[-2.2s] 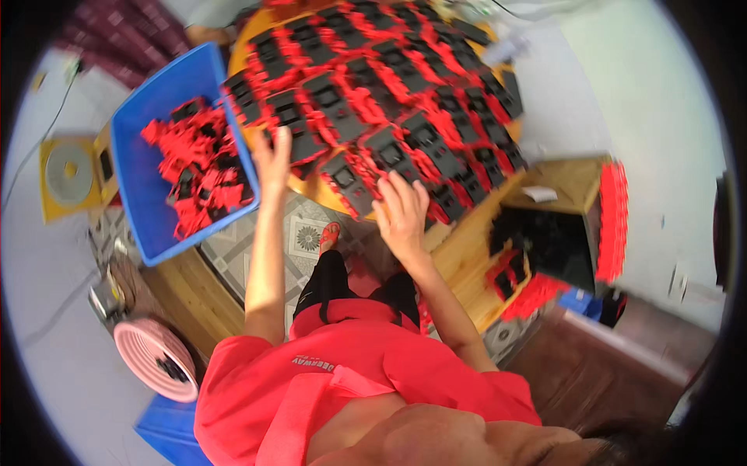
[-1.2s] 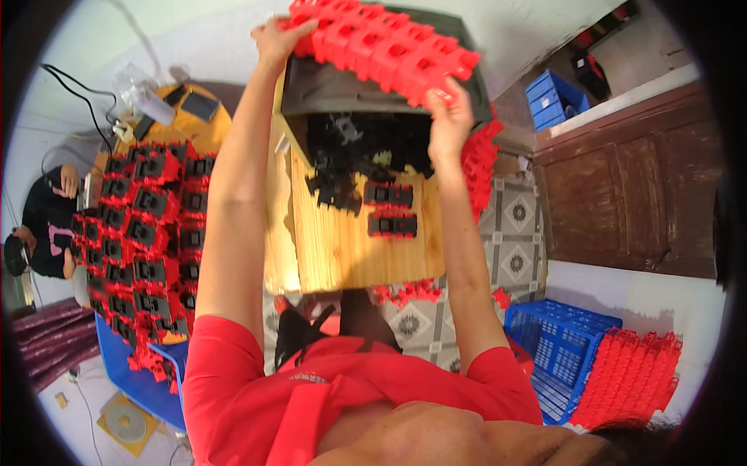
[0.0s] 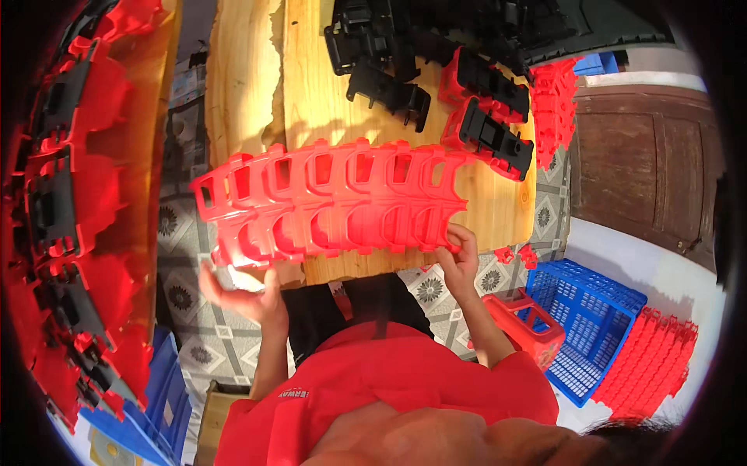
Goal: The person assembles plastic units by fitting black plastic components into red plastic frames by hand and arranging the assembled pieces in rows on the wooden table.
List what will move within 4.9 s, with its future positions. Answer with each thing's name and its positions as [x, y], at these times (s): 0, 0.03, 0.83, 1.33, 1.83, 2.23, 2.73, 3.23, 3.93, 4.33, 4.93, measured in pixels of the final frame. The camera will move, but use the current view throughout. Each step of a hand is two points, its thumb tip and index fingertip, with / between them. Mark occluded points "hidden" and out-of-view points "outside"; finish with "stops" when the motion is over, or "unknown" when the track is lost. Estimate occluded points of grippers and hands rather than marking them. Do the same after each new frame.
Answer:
stack of red plastic frames: [333, 200] [331, 202] [386, 228] stops
red plastic frame: hidden hidden [540, 244] [387, 322] [315, 338] [324, 346] [323, 336] [311, 334] [309, 343] [300, 355] [270, 140]
black plastic component: [388, 93] [388, 93] [388, 93] [388, 93] [388, 93] [371, 89] [410, 189] [416, 216] [312, 334] [299, 330] [266, 106]
left hand: [266, 263]/[209, 269] [263, 265]/[205, 276] [469, 277]/[491, 247] [366, 323]/[323, 251] [287, 339]/[265, 271] [297, 346]/[276, 288] [293, 334]/[281, 279] [288, 335]/[256, 277] [307, 339]/[252, 278] [299, 317]/[246, 275] [203, 118]/[223, 99]
right hand: [434, 246]/[447, 222] [434, 243]/[447, 221] [531, 263]/[531, 262] [445, 201]/[442, 189] [411, 89]/[410, 79] [393, 111]/[405, 81] [441, 190]/[448, 176] [416, 191]/[395, 190] [341, 331]/[358, 335] [334, 333]/[348, 323] [437, 232]/[471, 120]

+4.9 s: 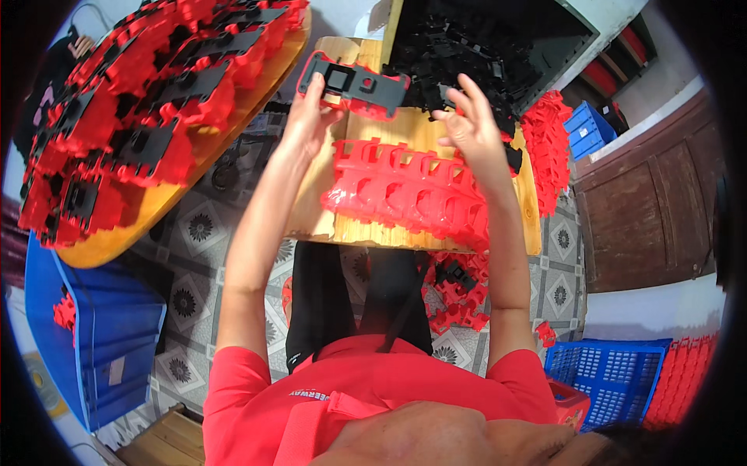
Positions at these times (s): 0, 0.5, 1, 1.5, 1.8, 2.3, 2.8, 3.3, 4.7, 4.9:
assembled red and black unit: [511, 158] [511, 158] [511, 158] [499, 133] [356, 86] [333, 109] [329, 104] [346, 108] stops
assembled red and black unit: [489, 116] [489, 116] [487, 118] [504, 87] [423, 71] [349, 85] [356, 77] stops
red plastic frame: [353, 96] [333, 69] [348, 65] stops
black plastic component: [354, 83] [334, 58] [347, 57] stops
red plastic frame: hidden hidden hidden hidden hidden hidden [495, 219] [503, 222] [403, 211] [390, 203]
left hand: [318, 74]/[327, 77] [313, 50]/[319, 59] [464, 134]/[439, 117] [482, 120]/[475, 106] [319, 95]/[320, 90] [305, 101]/[297, 101] [291, 95]/[291, 96] [302, 102]/[296, 106] [371, 186]/[409, 182] [365, 185]/[389, 177]
right hand: [446, 114]/[462, 80] [515, 155]/[516, 152] [514, 120]/[518, 123] [526, 120]/[532, 114] [450, 86]/[458, 80] [386, 78]/[395, 79] [506, 203]/[523, 190] [465, 227]/[491, 203] [450, 115]/[446, 102] [450, 122]/[446, 112]

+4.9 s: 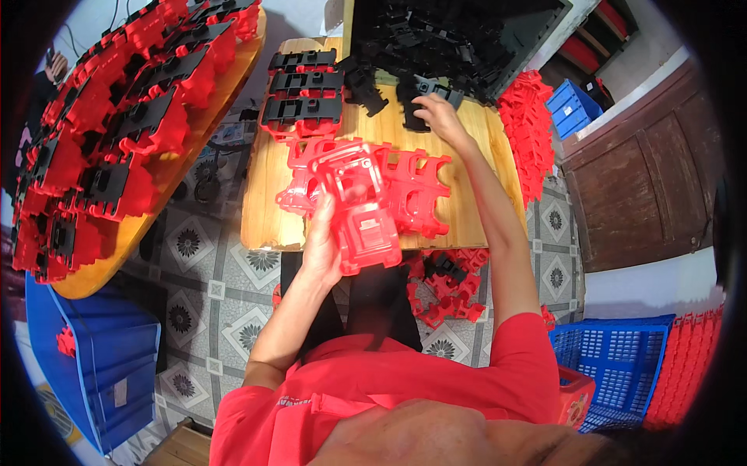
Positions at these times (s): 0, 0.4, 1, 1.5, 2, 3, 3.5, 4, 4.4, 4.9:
stack of red plastic frames: [385, 189] [385, 189] [385, 189] [385, 189] [388, 193] [418, 175] stops
red plastic frame: [356, 207] [367, 204] [367, 224] [332, 227] [266, 207] [297, 152] stops
black plastic component: [412, 103] [401, 200] [382, 218] [333, 219] [265, 202] [298, 140] stops
red plastic frame: hidden hidden hidden hidden hidden [513, 183] [370, 224] [366, 212] [351, 232] [351, 241]
black plastic component: [440, 92] [440, 92] [440, 92] [440, 92] [440, 92] [440, 92] [433, 91] [431, 149] [373, 233] [361, 234]
left hand: [325, 192]/[354, 180] [345, 192]/[337, 168] [373, 211]/[330, 169] [311, 205]/[300, 180] [234, 196]/[238, 190] [482, 222]/[448, 157] [336, 228]/[351, 197] [338, 212]/[335, 189] [351, 231]/[335, 200] [358, 239]/[319, 198]
right hand: [420, 113]/[416, 103] [420, 235]/[415, 210] [398, 225]/[404, 195] [354, 264]/[363, 188] [401, 227]/[380, 192] [511, 230]/[517, 221] [418, 87]/[426, 82] [450, 165]/[448, 145] [403, 260]/[382, 251] [388, 266]/[372, 253]

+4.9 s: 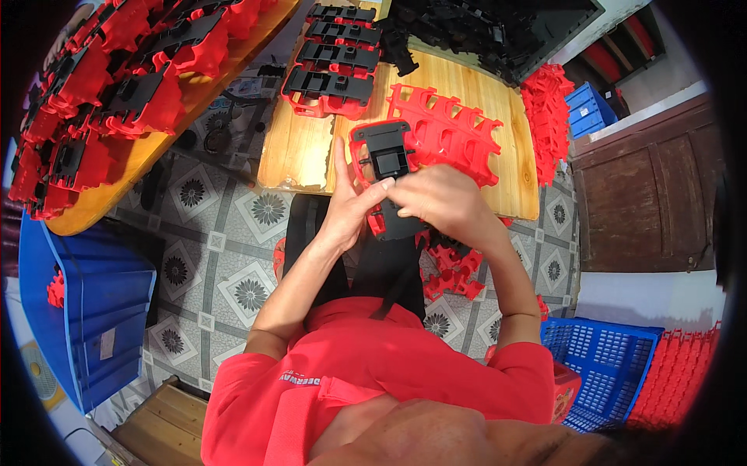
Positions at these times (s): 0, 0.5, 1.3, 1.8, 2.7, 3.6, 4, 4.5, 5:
stack of red plastic frames: [444, 132] [444, 132] [444, 132] [444, 132] [444, 132] [444, 132] [444, 132] [491, 145] [484, 145]
red plastic frame: [376, 183] [351, 155] [317, 133] stops
black plastic component: [389, 175] [350, 155] [318, 121] stops
red plastic frame: hidden hidden hidden [464, 127] [403, 150] [414, 189] [371, 176] [441, 86] [414, 86]
black plastic component: hidden hidden [409, 51] [409, 51] [471, 102] [425, 183] [376, 173] [449, 78] [419, 73]
left hand: [385, 180]/[346, 140] [343, 155]/[308, 134] [406, 174]/[393, 136] [475, 155]/[418, 99] [381, 145]/[371, 121] [419, 184]/[385, 131] [354, 170]/[324, 142] [443, 72]/[410, 60] [484, 146]/[469, 108]
right hand: [413, 210]/[400, 192] [399, 135]/[399, 107] [488, 167]/[504, 167] [453, 219]/[462, 193] [493, 137]/[488, 116] [433, 155]/[446, 123] [441, 189]/[450, 148] [481, 173]/[490, 154] [504, 175]/[527, 166]

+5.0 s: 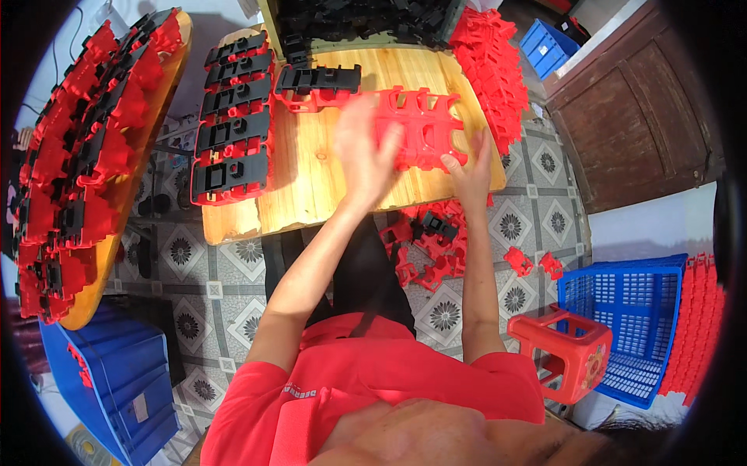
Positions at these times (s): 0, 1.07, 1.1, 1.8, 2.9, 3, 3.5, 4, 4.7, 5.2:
stack of red plastic frames: [411, 128] [396, 125] stops
red plastic frame: hidden [294, 221] [294, 222] [314, 235] [331, 203] [327, 207] [338, 220] [317, 206] [322, 114] [316, 108]
black plastic component: hidden [294, 52] [294, 54] [432, 87] [342, 200] [334, 205] [345, 214] [322, 198] [320, 98] [314, 95]
left hand: [403, 132]/[373, 97] [294, 237]/[290, 193] [294, 237]/[289, 194] [295, 249]/[305, 206] [331, 198]/[318, 168] [329, 202]/[315, 169] [352, 212]/[308, 167] [317, 198]/[279, 182] [319, 101]/[288, 137] [442, 166]/[412, 110]
right hand: [444, 152]/[470, 132] [299, 53]/[298, 38] [302, 56]/[302, 40] [450, 90]/[449, 96] [381, 225]/[372, 203] [374, 227]/[364, 206] [354, 184]/[367, 149] [368, 184]/[374, 142] [437, 140]/[449, 123] [459, 155]/[467, 145]

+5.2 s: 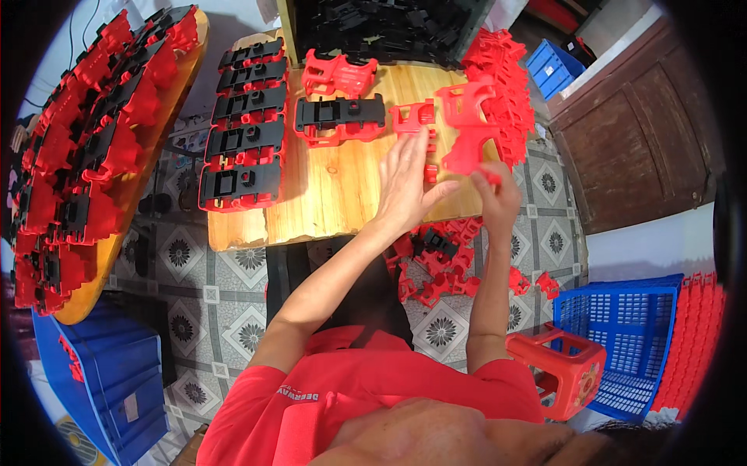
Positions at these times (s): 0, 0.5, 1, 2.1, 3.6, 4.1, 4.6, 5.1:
red plastic frame: [468, 126] [352, 194] [365, 175] [330, 224] [350, 220] [348, 229] [352, 243] [351, 209]
black plastic component: hidden hidden hidden [460, 147] [473, 178] [365, 220] [364, 237] [352, 203]
left hand: [451, 186]/[426, 129] [345, 197]/[332, 163] [369, 181]/[346, 139] [310, 227]/[318, 193] [327, 219]/[314, 184] [346, 234]/[317, 186] [354, 237]/[325, 188] [331, 212]/[309, 194]
right hand: [469, 175]/[477, 165] [361, 64]/[373, 60] [373, 89]/[368, 71] [489, 160]/[489, 158] [481, 194]/[485, 187] [375, 257]/[386, 246] [387, 218]/[399, 194] [379, 231]/[389, 191]

